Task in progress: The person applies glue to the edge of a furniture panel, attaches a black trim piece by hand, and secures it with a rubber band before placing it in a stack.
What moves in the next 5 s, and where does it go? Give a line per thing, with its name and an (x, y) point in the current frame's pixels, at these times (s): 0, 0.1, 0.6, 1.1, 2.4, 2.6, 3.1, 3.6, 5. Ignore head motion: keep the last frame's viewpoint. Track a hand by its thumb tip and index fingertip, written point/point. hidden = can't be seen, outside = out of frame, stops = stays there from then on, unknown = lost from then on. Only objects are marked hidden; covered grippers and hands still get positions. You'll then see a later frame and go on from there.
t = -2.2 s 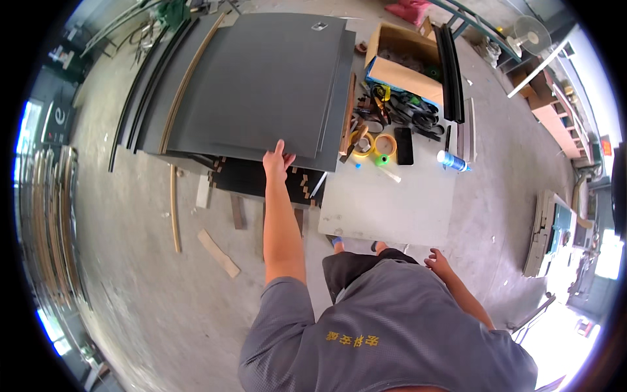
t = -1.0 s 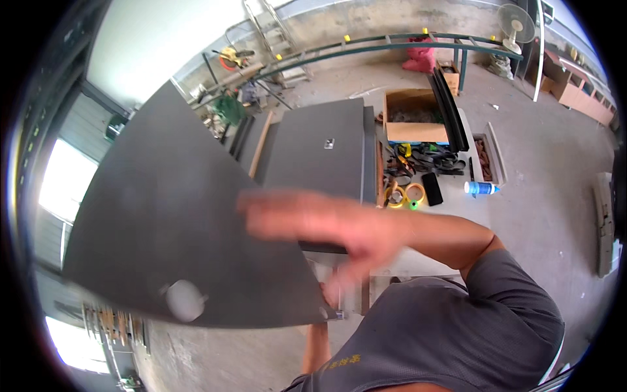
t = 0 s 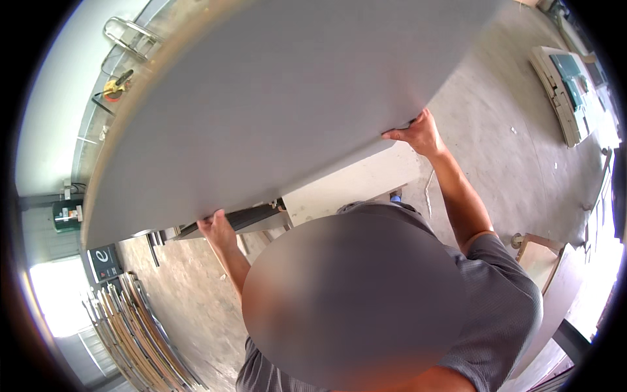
grey furniture panel: (279, 118) (315, 133) (342, 166) (324, 193) (251, 187) (240, 194) (240, 201) (241, 205) (258, 188)
blue and white glue bottle: (374, 96) (374, 96) (374, 96) (370, 102) (113, 171) (108, 191) (96, 248) (99, 253) (104, 226)
left hand: (218, 208)/(206, 201) (237, 202)/(224, 193) (209, 209)/(202, 205) (170, 242)/(180, 224) (214, 189)/(201, 177) (211, 192)/(198, 176) (215, 199)/(200, 182) (217, 203)/(203, 188) (214, 195)/(203, 187)
right hand: (381, 137)/(386, 112) (392, 140)/(398, 116) (416, 129)/(406, 124) (372, 104)/(367, 96) (100, 202)/(108, 137) (100, 216)/(102, 167) (106, 276)/(82, 221) (107, 279)/(83, 223) (113, 256)/(85, 137)

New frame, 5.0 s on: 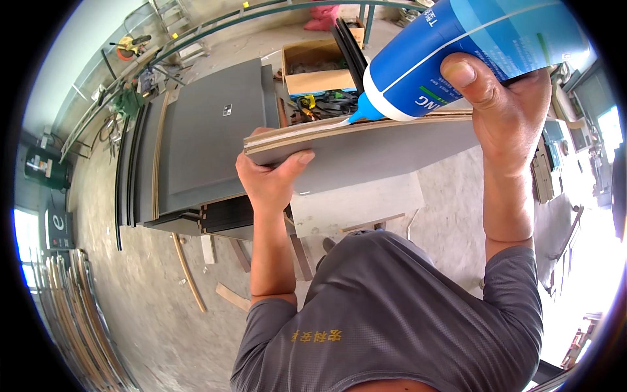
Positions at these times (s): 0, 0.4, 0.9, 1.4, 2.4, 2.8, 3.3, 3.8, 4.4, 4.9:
grey furniture panel: (372, 155) (378, 157) (371, 155) (371, 152) (381, 149) (385, 146) (389, 149) stops
blue and white glue bottle: (460, 54) (476, 62) (464, 60) (481, 64) (512, 74) (524, 76) (527, 78) (531, 84) (542, 89) (551, 92)
left hand: (311, 151)/(291, 140) (309, 153)/(286, 141) (309, 152)/(286, 140) (306, 151)/(282, 140) (295, 147)/(270, 137) (287, 147)/(265, 138) (283, 150)/(263, 142) (283, 156)/(261, 142) (280, 157)/(259, 143) (268, 154)/(250, 144)
right hand: (421, 86)/outside (451, 95)/(463, 7) (454, 93)/(460, 2) (481, 101)/(481, 19) (512, 82)/(507, 26) (528, 89)/(521, 39) (518, 74)/(525, 39) (534, 95)/(528, 48) (556, 91)/(542, 54) (561, 92)/(550, 63)

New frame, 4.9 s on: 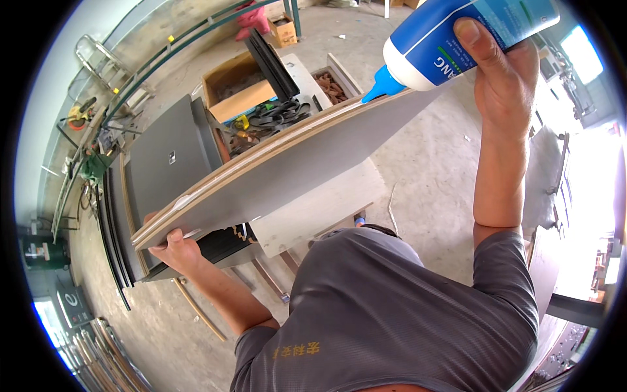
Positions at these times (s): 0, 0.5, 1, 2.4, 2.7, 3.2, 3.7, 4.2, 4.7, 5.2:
grey furniture panel: (299, 169) (307, 165) (309, 163) (309, 157) (309, 156) (309, 154) (308, 153) (309, 153) (297, 173) (318, 227)
blue and white glue bottle: (462, 34) (484, 36) (483, 38) (489, 32) (493, 29) (500, 31) (505, 34) (500, 38) (397, 99) (323, 127)
left hand: (171, 230)/(165, 216) (166, 230)/(159, 214) (165, 233)/(156, 214) (162, 230)/(149, 211) (160, 229)/(146, 212) (159, 227)/(144, 212) (158, 226)/(145, 212) (155, 234)/(142, 217) (147, 265)/(140, 233) (136, 262)/(150, 244)
right hand: (474, 26)/outside (485, 23)/outside (484, 25)/outside (487, 17)/outside (493, 15)/outside (500, 18)/(493, 4) (505, 21)/(500, 10) (506, 26)/(496, 19) (396, 92)/(392, 99) (322, 113)/(317, 123)

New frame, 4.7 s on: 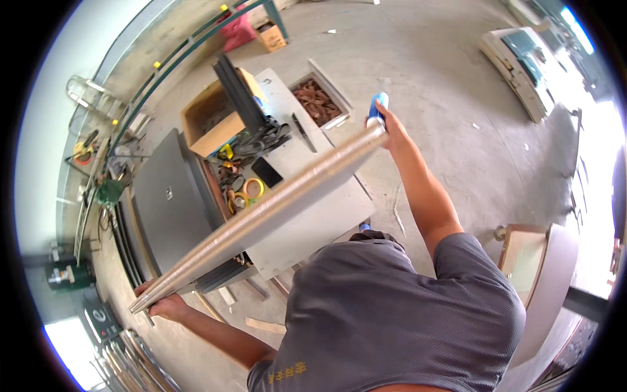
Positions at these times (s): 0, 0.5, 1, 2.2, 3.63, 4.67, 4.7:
grey furniture panel: (269, 214) (296, 264) (297, 259) (266, 215) (182, 268) (182, 257) (186, 255)
blue and white glue bottle: (377, 110) (307, 142) (295, 148) (292, 143) stops
black trim strip: hidden hidden hidden (167, 84) (145, 227) (150, 221) (153, 219)
left hand: (149, 314)/(142, 285) (141, 313)/(149, 296) (142, 302)/(144, 288) (147, 295)/(148, 274) (135, 277)/(125, 276) stops
right hand: (374, 104)/(371, 111) (303, 132)/(298, 144) (297, 140)/(292, 152) (264, 71)/(247, 65) (271, 140)/(243, 85) (273, 132)/(227, 94) (279, 124)/(230, 82)

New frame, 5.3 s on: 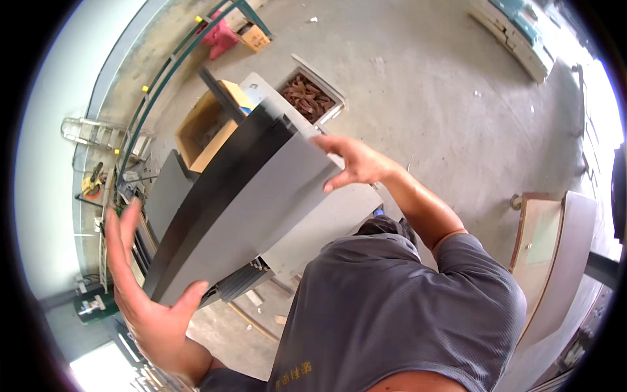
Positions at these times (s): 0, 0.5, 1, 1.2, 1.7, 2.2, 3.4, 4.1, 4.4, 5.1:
grey furniture panel: (255, 211) (272, 246) (277, 223) (279, 219) (267, 222) (282, 195) (279, 225) (304, 216) (298, 228) (273, 260)
black trim strip: (206, 196) (175, 324) hidden hidden hidden (226, 209) (192, 233) (243, 198) (253, 194) (190, 242)
tan rubber band: hidden hidden hidden hidden (281, 73) (334, 115) (354, 178) (354, 171) (358, 163) (299, 190)
left hand: (197, 285)/(115, 219) (179, 303)/(146, 263) (169, 274)/(147, 240) (165, 270)/(147, 240) (167, 271)/(157, 243) (226, 251)/(182, 155) (219, 253)/(151, 174) (240, 223)/(230, 132) (270, 210)/(238, 156) (272, 194)/(237, 171)
right hand: (323, 191)/(303, 146) (329, 122)/(325, 117) (314, 124)/(312, 122) (312, 121)/(313, 118) (275, 61)/(271, 63) (315, 95)/(307, 99) (348, 155)/(344, 161) (352, 149)/(351, 157) (376, 117)/(374, 136) (372, 189)/(353, 219)

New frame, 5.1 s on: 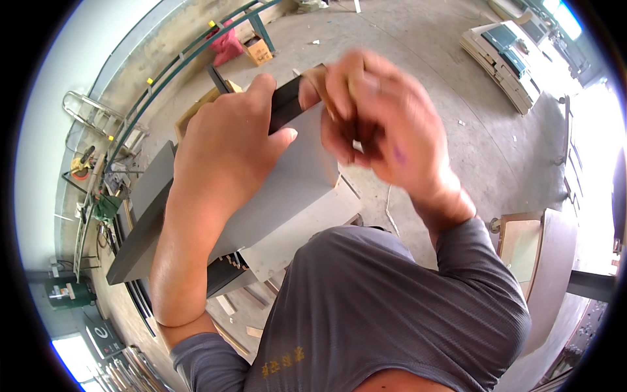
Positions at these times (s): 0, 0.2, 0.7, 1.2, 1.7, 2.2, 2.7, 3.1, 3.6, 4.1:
grey furniture panel: (269, 191) (275, 178) (277, 162) (282, 154) (285, 151) (285, 150) (289, 137) (292, 146) (279, 167) (277, 153)
black trim strip: (201, 162) (208, 146) (222, 138) (232, 132) (239, 129) (239, 116) (246, 107) (229, 115) (209, 120) (191, 126)
tan rubber band: (315, 90) (321, 115) (302, 101) (293, 103) (291, 101) (286, 99) (270, 96) (295, 150) (324, 172) (313, 156)
left hand: (280, 131)/(258, 108) (277, 132)/(259, 96) (276, 134)/(261, 91) (271, 138)/(259, 86) (272, 135)/(263, 81) (269, 125)/(260, 75) (252, 140)/(241, 84) (243, 121)/(219, 110) (203, 121)/(171, 113) (195, 112)/(155, 95)
right hand: (359, 88)/(346, 121) (353, 147)/(342, 145) (312, 127)/(319, 76) (303, 128)/(312, 77) (306, 127)/(312, 76) (306, 124)/(299, 80) (296, 100)/(285, 86) (307, 101)/(295, 99) (315, 128)/(313, 126) (278, 63)/(277, 68)

